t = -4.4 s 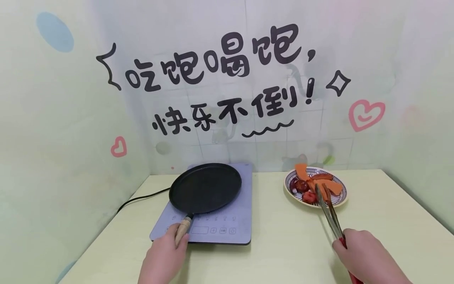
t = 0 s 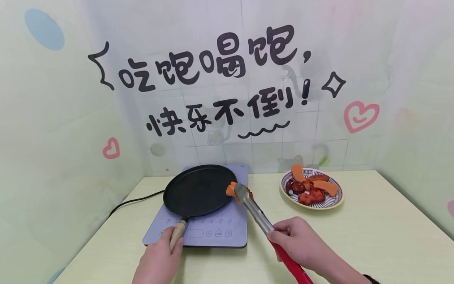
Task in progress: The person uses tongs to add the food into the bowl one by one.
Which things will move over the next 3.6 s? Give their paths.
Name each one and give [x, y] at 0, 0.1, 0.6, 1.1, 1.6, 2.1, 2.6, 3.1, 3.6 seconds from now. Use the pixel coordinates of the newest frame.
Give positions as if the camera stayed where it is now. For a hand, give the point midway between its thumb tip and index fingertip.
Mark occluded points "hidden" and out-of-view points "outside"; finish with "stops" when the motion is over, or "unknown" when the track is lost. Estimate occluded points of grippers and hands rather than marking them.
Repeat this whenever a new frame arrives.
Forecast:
metal tongs with red handles: [267, 227] [266, 227] [261, 227] [256, 225] [250, 225] [249, 223] [247, 222] [254, 211] [277, 185]
orange salmon slice: [232, 190] [230, 190] [228, 191] [223, 190] [219, 192] [218, 190] [217, 196] stops
right hand: [261, 239] [260, 239] [254, 236] [249, 235] [244, 234] [241, 232] [239, 231] [248, 220] [271, 199]

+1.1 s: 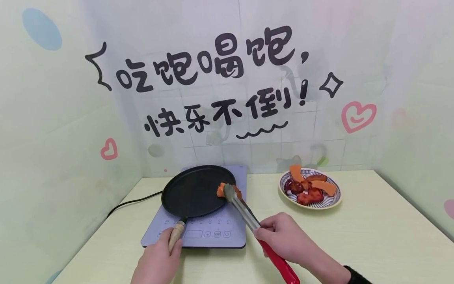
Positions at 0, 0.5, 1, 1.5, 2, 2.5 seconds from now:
metal tongs with red handles: [255, 226] [249, 225] [247, 224] [245, 222] [253, 211] [275, 185]
right hand: [248, 235] [242, 234] [240, 233] [238, 231] [247, 221] [270, 199]

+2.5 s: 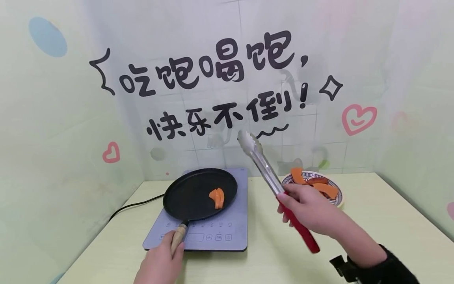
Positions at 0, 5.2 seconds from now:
metal tongs with red handles: [276, 187] [359, 172]
orange salmon slice: [326, 189] [305, 155]
right hand: [270, 201] [363, 178]

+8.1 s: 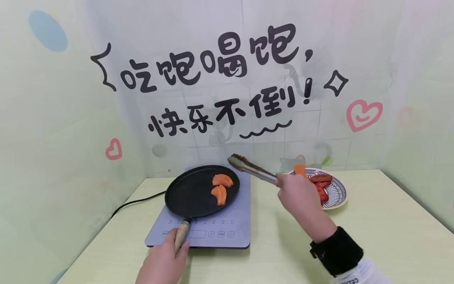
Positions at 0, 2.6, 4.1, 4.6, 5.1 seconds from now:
metal tongs with red handles: [269, 177] [341, 180] [282, 166] [262, 186] [248, 197]
round reddish-brown mushroom: hidden [292, 171] [231, 149] [211, 177] [203, 195]
right hand: [272, 184] [349, 189] [286, 173] [263, 189] [251, 199]

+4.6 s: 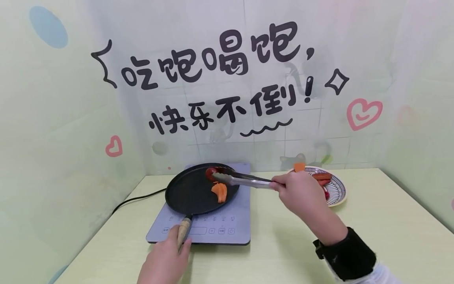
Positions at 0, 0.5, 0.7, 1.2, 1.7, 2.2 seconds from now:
metal tongs with red handles: [262, 184] [249, 195] [245, 196] [244, 198] [255, 180] [271, 161]
round reddish-brown mushroom: [212, 174] [204, 192] [202, 195] [202, 201] stops
right hand: [264, 187] [251, 196] [247, 197] [245, 199] [259, 184] [276, 166]

